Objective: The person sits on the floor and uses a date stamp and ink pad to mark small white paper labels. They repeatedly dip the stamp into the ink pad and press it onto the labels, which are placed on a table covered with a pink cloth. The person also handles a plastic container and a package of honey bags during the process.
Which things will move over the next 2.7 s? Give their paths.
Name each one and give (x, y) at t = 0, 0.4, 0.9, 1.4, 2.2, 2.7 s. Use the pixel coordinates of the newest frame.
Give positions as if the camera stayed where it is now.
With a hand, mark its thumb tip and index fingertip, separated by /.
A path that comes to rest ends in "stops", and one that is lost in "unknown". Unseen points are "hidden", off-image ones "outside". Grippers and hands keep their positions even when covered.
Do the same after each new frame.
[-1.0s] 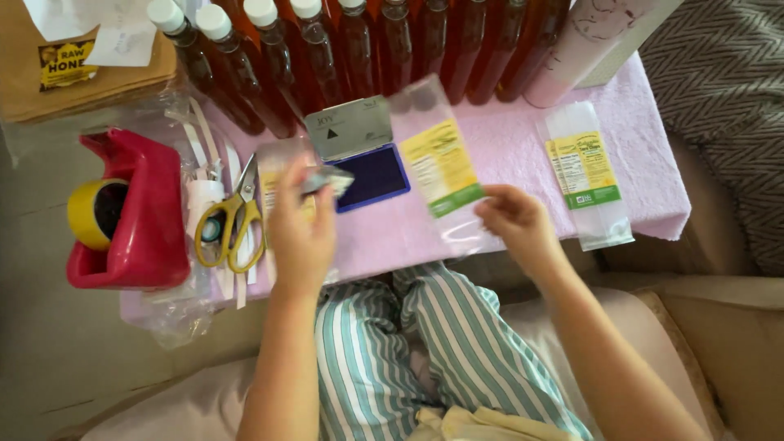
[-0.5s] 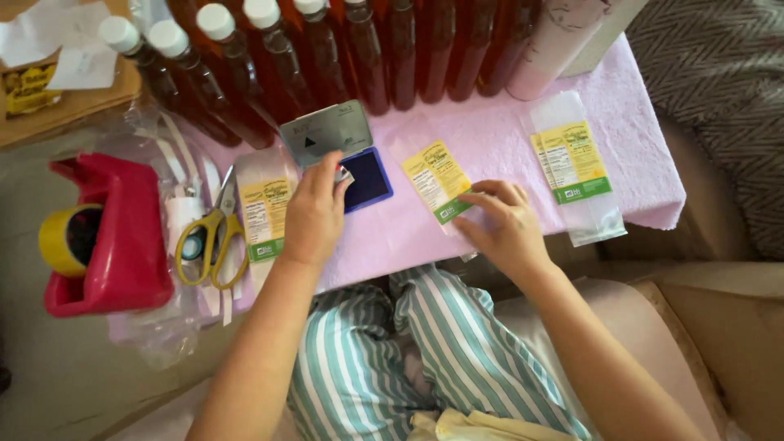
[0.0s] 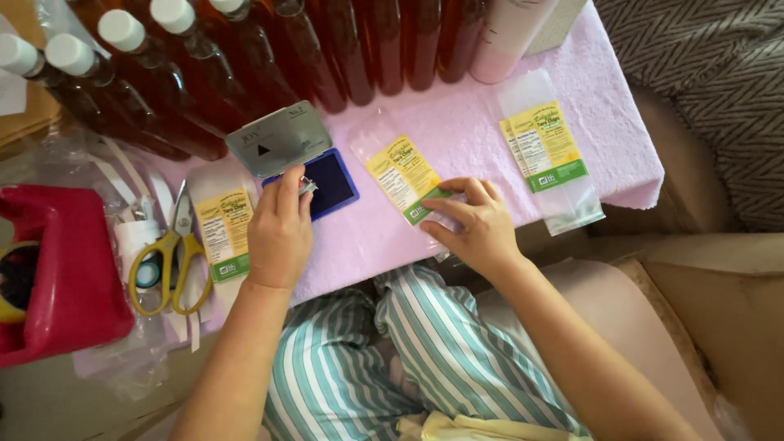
metal date stamp: (305, 187) (352, 173) (395, 173) (407, 184) (248, 148) hidden
left hand: (308, 190)/(301, 166) (355, 176)/(334, 142) (408, 185)/(399, 148) (414, 189)/(410, 161) (235, 124)/(227, 112) (264, 144)/(250, 133)
right hand: (424, 222)/(425, 203) (423, 219)/(425, 204) (425, 220)/(428, 205) (428, 218)/(429, 204) (427, 224)/(433, 194) (435, 224)/(447, 176)

